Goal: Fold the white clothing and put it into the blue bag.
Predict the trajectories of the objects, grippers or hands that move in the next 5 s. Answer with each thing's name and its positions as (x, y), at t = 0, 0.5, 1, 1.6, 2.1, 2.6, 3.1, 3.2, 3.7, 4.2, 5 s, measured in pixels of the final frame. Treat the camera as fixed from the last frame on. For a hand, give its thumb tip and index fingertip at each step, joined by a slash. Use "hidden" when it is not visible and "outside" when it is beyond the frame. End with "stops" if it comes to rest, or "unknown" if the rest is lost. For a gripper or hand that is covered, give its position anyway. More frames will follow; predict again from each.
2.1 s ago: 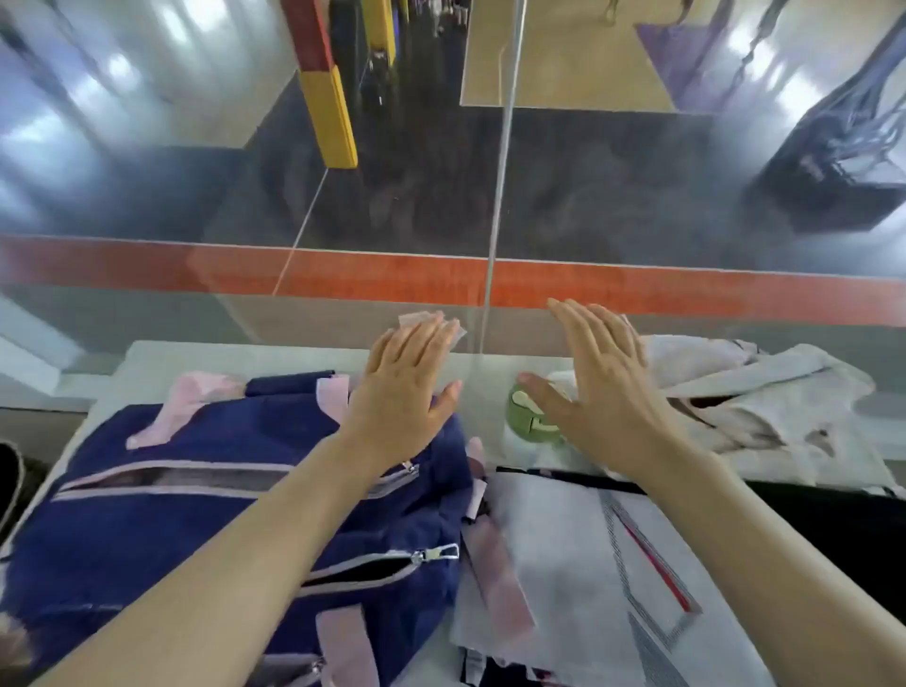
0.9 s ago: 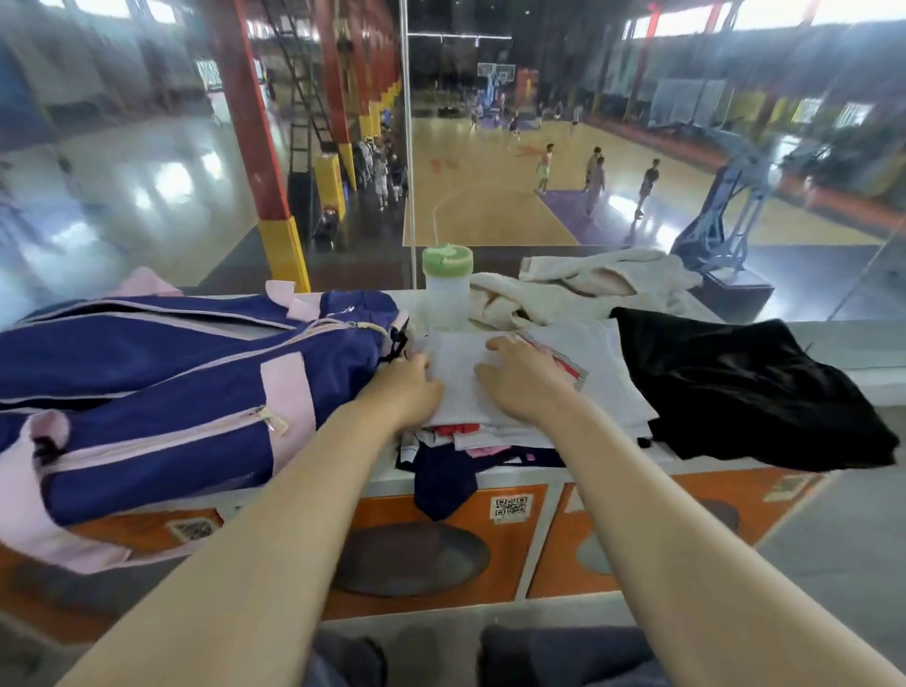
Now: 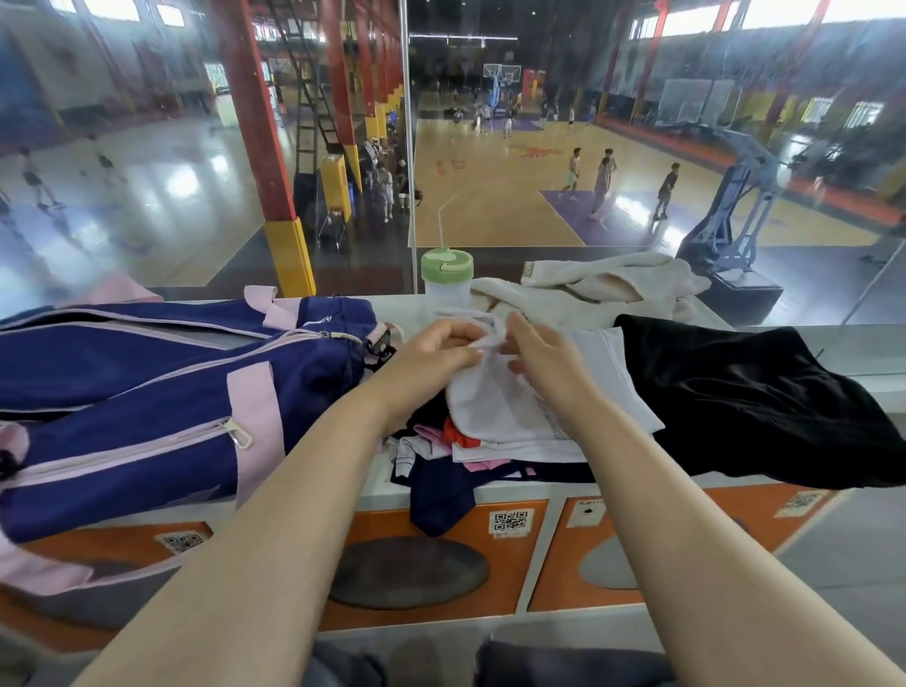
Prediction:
white jersey with red trim: (521, 390) (534, 392) (561, 392) (560, 394) (543, 394) (535, 384) (536, 387) (538, 386) (536, 366) (499, 357) (317, 339)
left hand: (478, 351)/(486, 336) (449, 361)/(459, 342) (561, 370)/(549, 335) (554, 404)/(541, 342) (537, 381)/(546, 350) (484, 360)/(477, 357) (517, 369)/(482, 328) (523, 370)/(486, 323) (518, 336)/(485, 312) (500, 339)/(484, 320) (296, 319)/(272, 265)
right hand: (502, 313)/(493, 347) (535, 361)/(524, 349) (604, 365)/(616, 345) (594, 359)/(616, 368) (544, 324)/(531, 346) (548, 312)/(607, 298) (537, 340)/(571, 337) (534, 343)/(590, 321) (557, 312)/(548, 342) (519, 343)/(518, 291) (267, 292)/(309, 303)

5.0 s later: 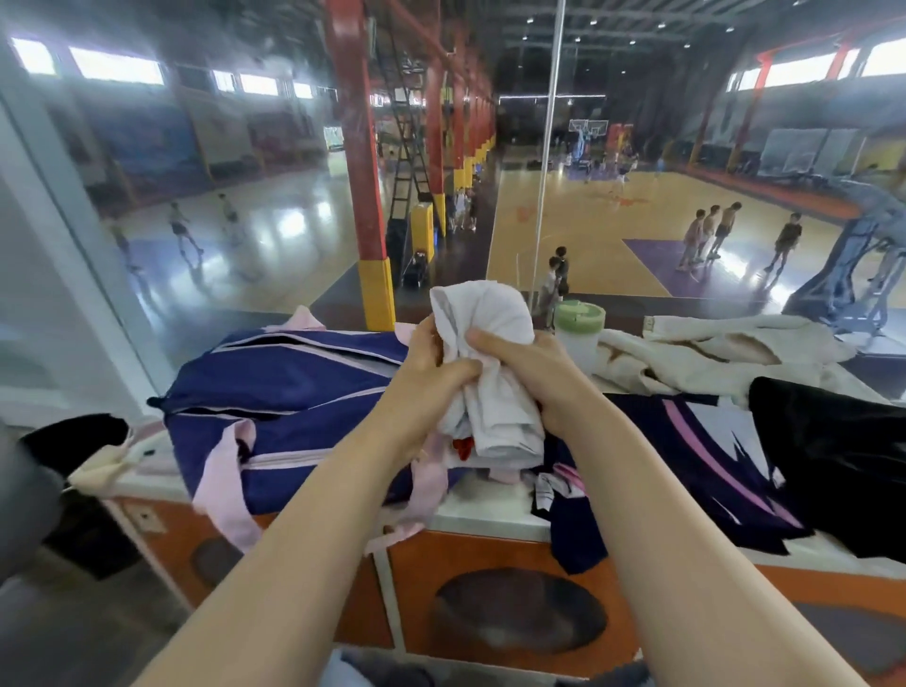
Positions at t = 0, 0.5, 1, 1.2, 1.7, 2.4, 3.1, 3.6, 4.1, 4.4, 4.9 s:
white jersey with red trim: (488, 375) (511, 355) (530, 362) (538, 374) (531, 389) (499, 412) (439, 404) (489, 354) (469, 353) stops
blue duffel bag with pink straps: (311, 411) (351, 418) (376, 419) (385, 410) (377, 414) (380, 410) (396, 400) stops
left hand: (480, 358)/(459, 312) (446, 441)/(456, 427) (406, 407)/(413, 406) (397, 349)/(401, 316) (408, 342)/(397, 356) (383, 277)/(411, 296) (378, 257)/(417, 273) (373, 253)/(410, 267) (373, 245)/(411, 258) (372, 246)/(412, 257) (381, 255)/(418, 262)
right hand: (463, 334)/(477, 344) (511, 310)/(503, 325) (533, 319)/(520, 336) (538, 333)/(529, 345) (522, 341)/(517, 355) (466, 373)/(465, 369) (441, 361)/(451, 327) (438, 374)/(438, 342) (472, 392)/(454, 363) (475, 371)/(472, 349) (461, 401)/(455, 363)

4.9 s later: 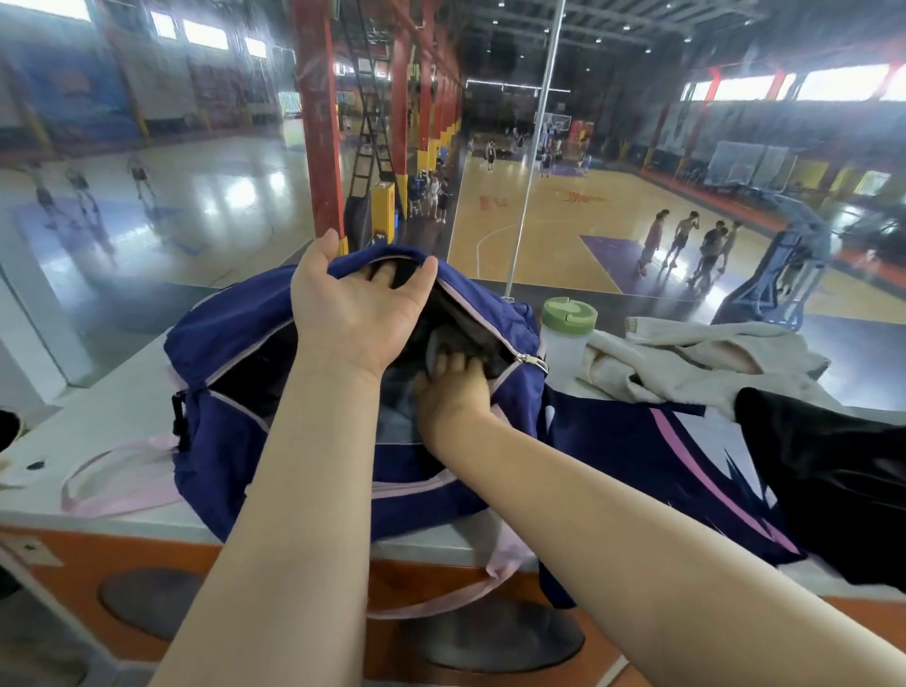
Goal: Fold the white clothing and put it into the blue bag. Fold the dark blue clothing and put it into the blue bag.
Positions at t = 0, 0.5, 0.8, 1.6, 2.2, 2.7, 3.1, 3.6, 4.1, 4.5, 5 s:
white jersey with red trim: (450, 347) (467, 393) hidden hidden hidden hidden hidden hidden hidden hidden hidden
navy garment with pink and white stripes: (665, 460) (665, 460) (665, 460) (625, 465) (631, 462) (658, 445) (650, 454) (667, 450) (707, 453) (699, 475) (705, 461)
blue duffel bag with pink straps: (361, 394) (346, 393) (336, 400) (313, 389) stops
left hand: (351, 231)/(395, 244) (441, 307)/(443, 303) (524, 386)/(532, 399) (542, 420)/(528, 430) (603, 436)/(620, 401) (706, 515)/(741, 515) (630, 460)/(609, 434) (679, 476)/(661, 406) (700, 482)/(732, 418) (701, 470)/(678, 443) (747, 475)/(703, 450)
right hand: (435, 406)/(429, 362) (506, 419)/(499, 391) (588, 425)/(582, 395) (613, 465)/(609, 436) (664, 444)/(661, 423) (671, 452)/(671, 458) (697, 459)/(687, 447) (694, 450)/(669, 438) (725, 412)/(701, 439) (744, 468)/(731, 467) (762, 430)/(747, 437)

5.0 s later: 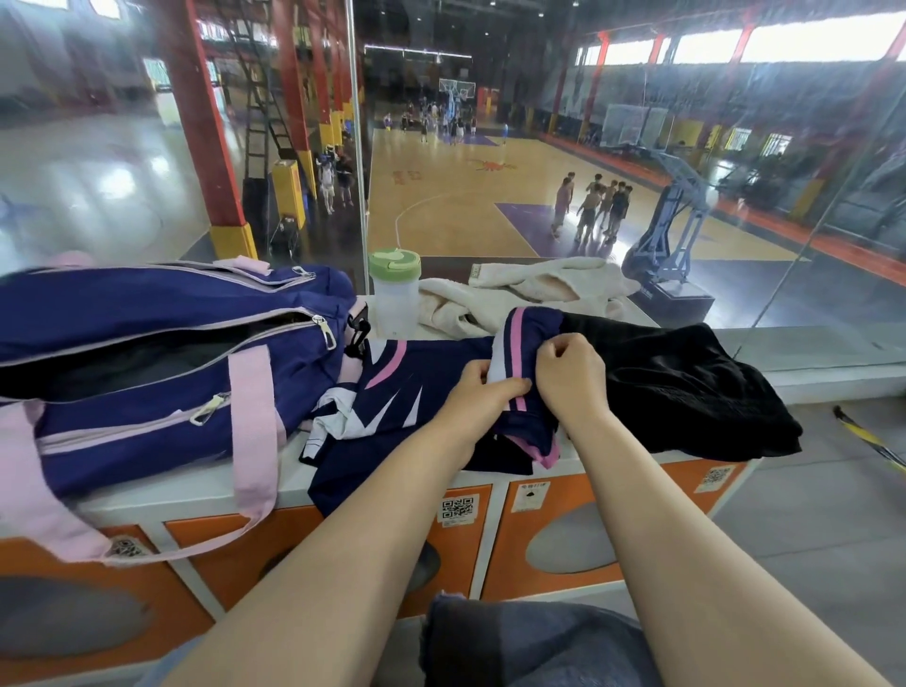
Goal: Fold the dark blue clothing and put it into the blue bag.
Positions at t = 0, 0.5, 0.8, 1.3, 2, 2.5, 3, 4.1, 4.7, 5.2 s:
navy garment with pink and white stripes: (524, 380) (453, 311) (389, 313) (316, 336) (262, 345) (180, 349) (201, 343) (195, 328) (197, 338) (198, 348)
navy garment with pink and white stripes: (411, 404) (411, 404) (411, 404) (411, 404) (411, 404) (411, 404) (411, 404) (411, 404) (411, 404) (440, 420)
blue duffel bag with pink straps: (163, 371) (163, 371) (163, 371) (147, 368) (155, 366) (175, 354) (167, 347) (140, 348) (67, 377) (50, 375)
left hand: (531, 380)/(508, 367) (470, 332)/(438, 310) (365, 325)/(393, 300) (197, 334)/(234, 328) (64, 221)/(123, 245) (79, 207)/(132, 212) (83, 196)/(136, 197) (82, 210)/(130, 209) (231, 316)/(252, 317) (371, 389)/(368, 374)
right hand: (551, 342)/(545, 351) (452, 286)/(466, 280) (344, 285)/(408, 272) (280, 301)/(343, 289) (231, 354)/(268, 290) (147, 336)/(225, 290) (186, 351)/(236, 301) (159, 367)/(177, 339) (265, 373)/(262, 353) (405, 380)/(404, 361)

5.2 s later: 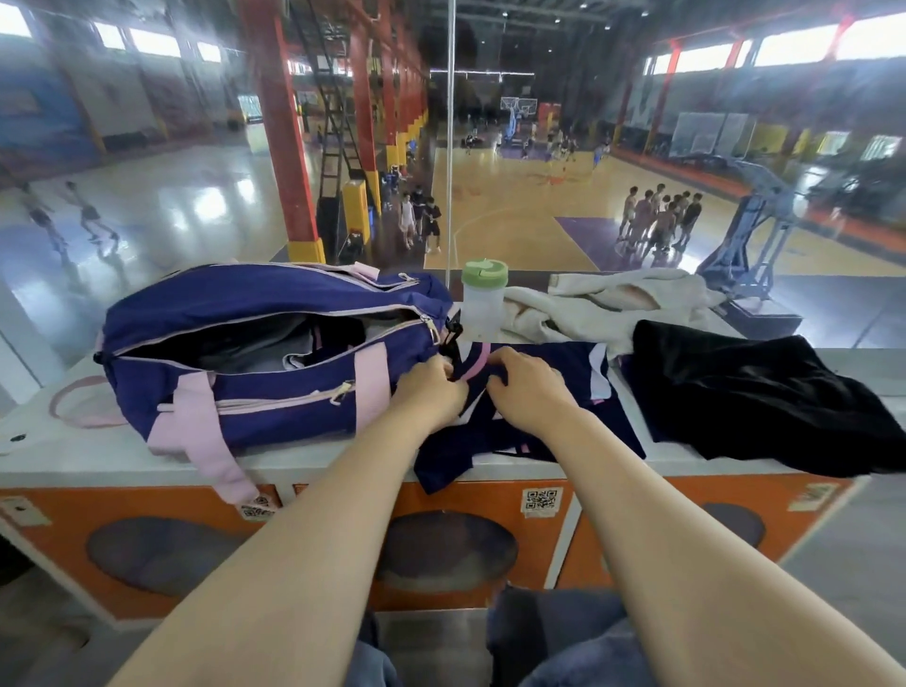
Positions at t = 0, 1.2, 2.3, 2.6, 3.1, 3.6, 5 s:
navy garment with pink and white stripes: (531, 411) (521, 402) (527, 399) (545, 409) (552, 410) (548, 405) (447, 367)
left hand: (462, 383)/(457, 370) (476, 390)/(429, 381) (452, 377)/(455, 346) (528, 411)/(545, 381) (532, 404)/(521, 365) (545, 424)/(541, 390) (429, 329)/(425, 304)
right hand: (493, 376)/(490, 359) (482, 420)/(497, 380) (549, 393)/(588, 390) (557, 390)/(583, 402) (561, 381)/(583, 393) (546, 348)/(549, 359) (431, 315)/(444, 283)

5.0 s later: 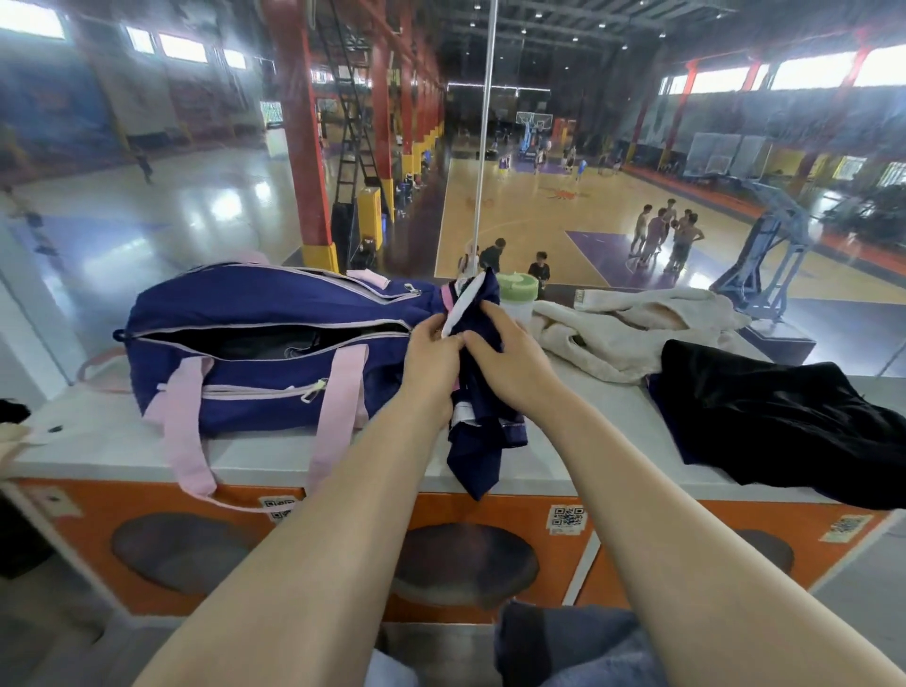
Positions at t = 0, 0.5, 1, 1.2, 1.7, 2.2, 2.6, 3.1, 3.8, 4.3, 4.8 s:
navy garment with pink and white stripes: (478, 380) (368, 364) (380, 367) (390, 367) (379, 378) (336, 367) (298, 381) (294, 323) (290, 322) (300, 367) (252, 350)
blue duffel bag with pink straps: (283, 347) (283, 347) (289, 357) (308, 364) (320, 365) (325, 354) (326, 341) (332, 343) (330, 345) (316, 353) (305, 364)
left hand: (464, 342)/(460, 316) (335, 309)/(369, 296) (343, 388)/(347, 393) (393, 416)/(397, 415) (217, 301)/(235, 319) (220, 233)/(227, 235) (240, 224)/(240, 220) (233, 223)/(233, 215) (221, 225)/(240, 216) (259, 248)/(269, 249) (436, 331)/(447, 338)
right hand: (469, 328)/(480, 297) (353, 342)/(381, 305) (376, 334)/(387, 288) (390, 331)/(402, 289) (364, 371)/(366, 316) (320, 361)/(331, 313) (292, 325)/(294, 293) (262, 361)/(287, 338) (251, 360)/(256, 327) (284, 349)/(292, 329) (461, 367)/(453, 347)

